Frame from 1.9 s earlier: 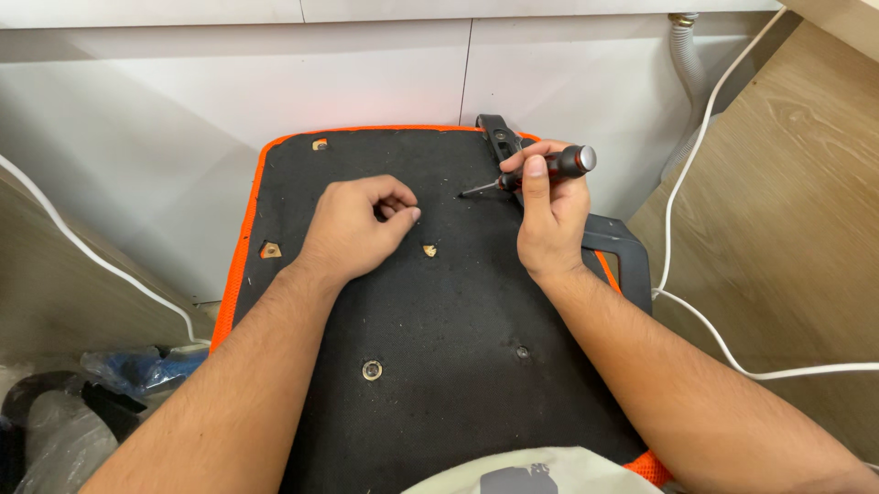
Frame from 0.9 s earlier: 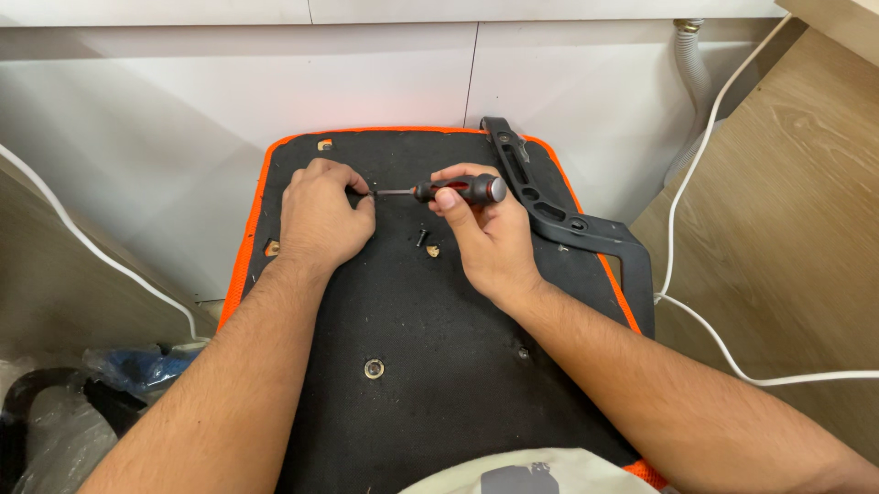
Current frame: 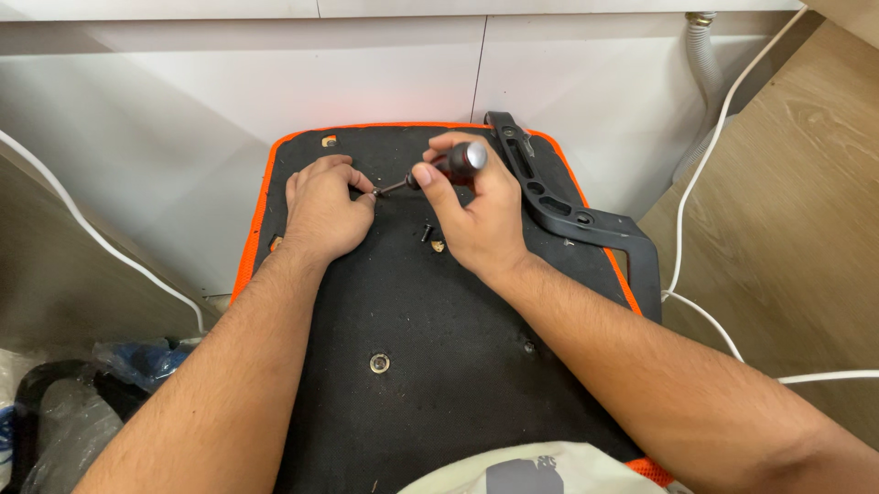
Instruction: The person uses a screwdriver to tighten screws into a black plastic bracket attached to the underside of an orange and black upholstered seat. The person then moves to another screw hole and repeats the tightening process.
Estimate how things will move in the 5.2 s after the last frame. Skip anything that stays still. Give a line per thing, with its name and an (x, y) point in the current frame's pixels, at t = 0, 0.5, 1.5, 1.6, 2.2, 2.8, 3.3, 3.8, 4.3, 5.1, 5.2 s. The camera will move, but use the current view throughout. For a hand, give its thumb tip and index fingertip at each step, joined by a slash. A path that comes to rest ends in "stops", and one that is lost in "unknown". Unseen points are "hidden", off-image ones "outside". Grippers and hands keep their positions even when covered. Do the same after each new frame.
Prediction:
black and red screwdriver: (439, 169) (451, 195) (469, 179) (469, 181) (466, 179) (455, 162) (447, 157) (456, 161) (446, 157) (425, 143) (427, 138)
right hand: (419, 169)/(433, 146) (437, 196)/(445, 180) (461, 176)/(502, 128) (468, 178)/(503, 128) (466, 176)/(500, 122) (452, 156)/(476, 113) (437, 157)/(460, 105) (454, 158)/(478, 105) (435, 152)/(452, 120) (413, 140)/(423, 116) (416, 131)/(439, 108)

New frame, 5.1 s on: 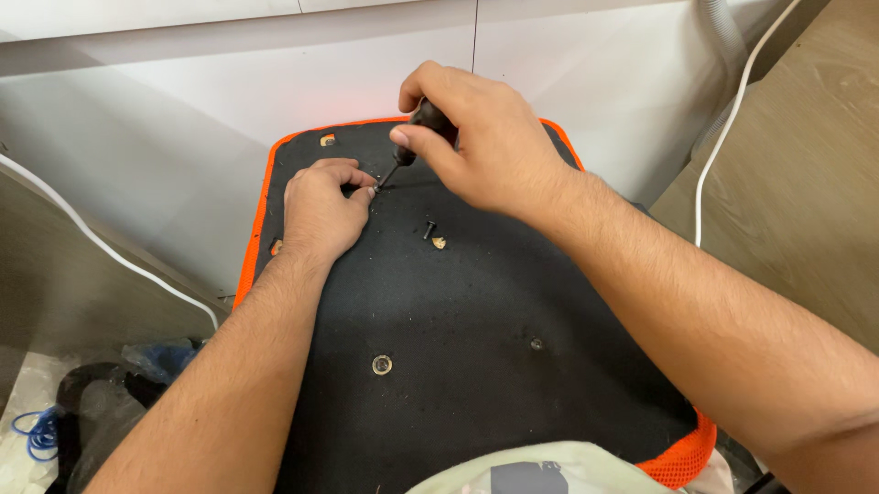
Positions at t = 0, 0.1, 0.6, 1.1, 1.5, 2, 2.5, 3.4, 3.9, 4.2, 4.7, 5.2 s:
black and red screwdriver: (415, 134) (418, 129) (420, 122) (412, 134) (424, 133) (422, 129) (411, 134) (422, 130) (433, 136) (444, 171) (432, 150) (396, 156)
right hand: (402, 132)/(411, 105) (406, 122)/(428, 96) (415, 117)/(411, 75) (402, 127)/(405, 109) (418, 140)/(423, 103) (412, 147)/(425, 101) (392, 130)/(413, 94) (413, 126)/(412, 91) (424, 116)/(457, 88) (428, 175)/(457, 123) (400, 157)/(419, 146) (370, 180)/(380, 163)

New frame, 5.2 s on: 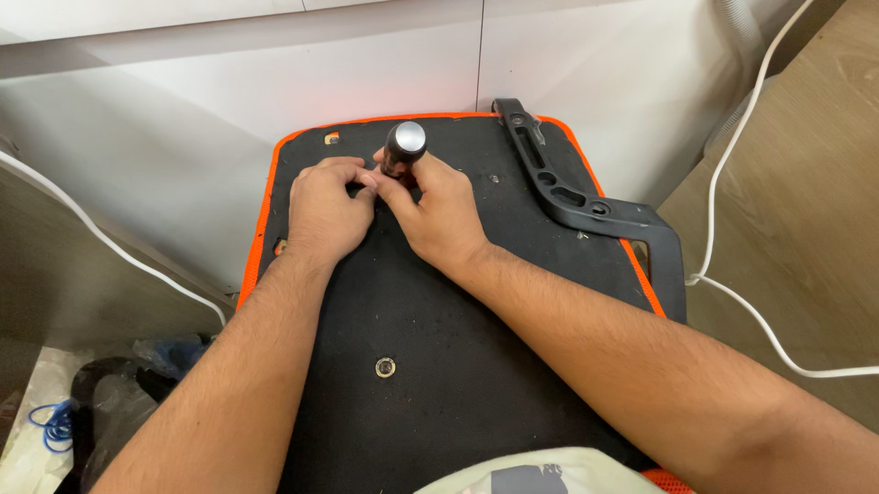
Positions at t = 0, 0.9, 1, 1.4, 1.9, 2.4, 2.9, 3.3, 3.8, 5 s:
black and red screwdriver: (398, 154) (441, 140) (437, 135) (431, 143) (423, 143) (419, 146) (416, 147) (416, 174) (427, 158) (440, 130)
left hand: (372, 186)/(370, 181) (369, 191)/(372, 185) (369, 191)/(372, 185) (371, 191)/(373, 184) (388, 196)/(374, 186) (392, 190)/(374, 185) (388, 190)/(374, 184) (385, 190)/(375, 185) (384, 189)/(378, 183) (394, 189)/(386, 181)
right hand: (372, 178)/(382, 160) (409, 156)/(405, 136) (404, 156)/(404, 144) (393, 161)/(402, 139) (388, 165)/(395, 132) (385, 168)/(392, 150) (387, 171)/(385, 157) (377, 186)/(382, 158) (380, 172)/(388, 161) (416, 162)/(418, 125)

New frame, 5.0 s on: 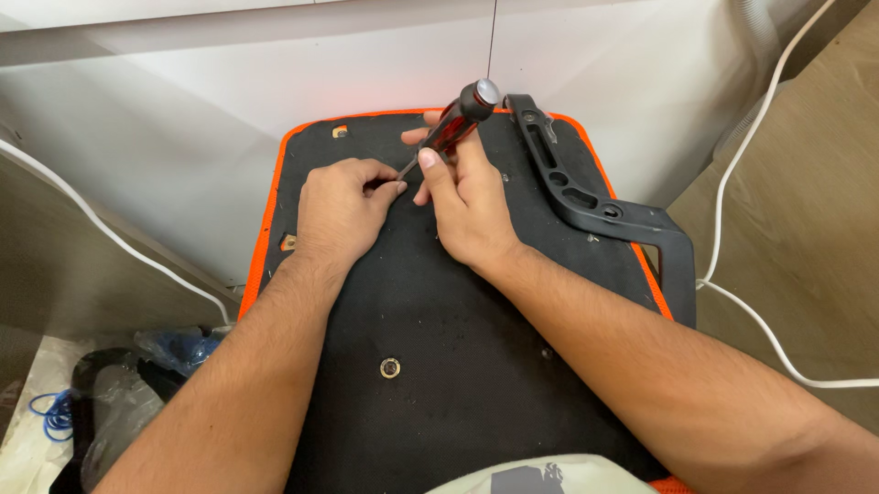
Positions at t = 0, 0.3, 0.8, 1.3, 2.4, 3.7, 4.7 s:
black and red screwdriver: (452, 128) (444, 145) (434, 157) (425, 174) (435, 154) (439, 161) (432, 173)
left hand: (403, 187)/(394, 178) (401, 185)/(393, 180) (396, 186)/(359, 159) (389, 185)/(366, 168) (396, 182)/(371, 166) (397, 188)/(372, 166) (394, 189)/(387, 177)
right hand: (427, 159)/(429, 122) (407, 164)/(421, 147) (405, 178)/(415, 155) (392, 187)/(394, 156) (397, 178)/(408, 154) (400, 179)/(410, 164) (389, 187)/(395, 166)

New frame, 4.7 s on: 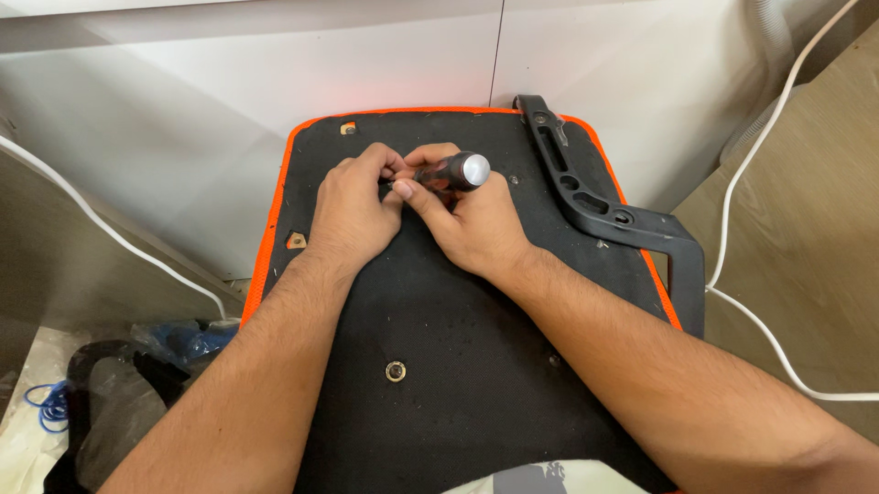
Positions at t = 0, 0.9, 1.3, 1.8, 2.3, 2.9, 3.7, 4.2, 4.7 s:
black and red screwdriver: (445, 174) (458, 203) (454, 184) (465, 178) (474, 136) (478, 144) (482, 154) (466, 154) (472, 151)
left hand: (403, 189)/(396, 175) (405, 188)/(396, 165) (406, 186)/(406, 170) (407, 191)/(394, 156) (390, 187)/(394, 175) stops
right hand: (401, 188)/(407, 166) (403, 194)/(425, 149) (404, 188)/(431, 134) (424, 161)/(451, 169) (444, 149)/(461, 126) (444, 148)/(477, 150) (459, 158)/(466, 136) (439, 167)/(446, 141) (430, 163)/(448, 149)

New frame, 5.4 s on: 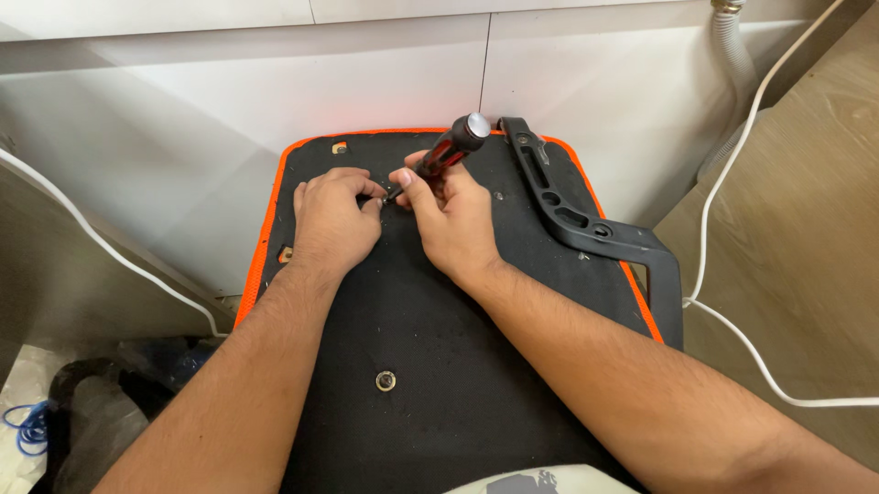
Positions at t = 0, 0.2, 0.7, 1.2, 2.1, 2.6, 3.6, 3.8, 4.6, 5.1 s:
black and red screwdriver: (442, 155) (452, 152) (441, 165) (437, 166) (464, 170) (440, 173) (447, 190) (455, 177) (453, 190) (467, 170)
left hand: (376, 204)/(380, 199) (376, 205)/(381, 200) (377, 204)/(381, 199) (377, 205)/(382, 199) (375, 203)/(380, 199) (375, 204)/(380, 200) (398, 206)/(383, 201) (397, 208)/(385, 200) (386, 203)/(371, 171) (389, 204)/(386, 194)
right hand: (406, 174)/(408, 162) (414, 170)/(419, 158) (406, 180)/(408, 148) (406, 185)/(407, 143) (424, 168)/(429, 157) (406, 187)/(412, 161) (404, 196)/(422, 160) (411, 187)/(433, 159) (408, 192)/(422, 173) (420, 173)/(437, 176)

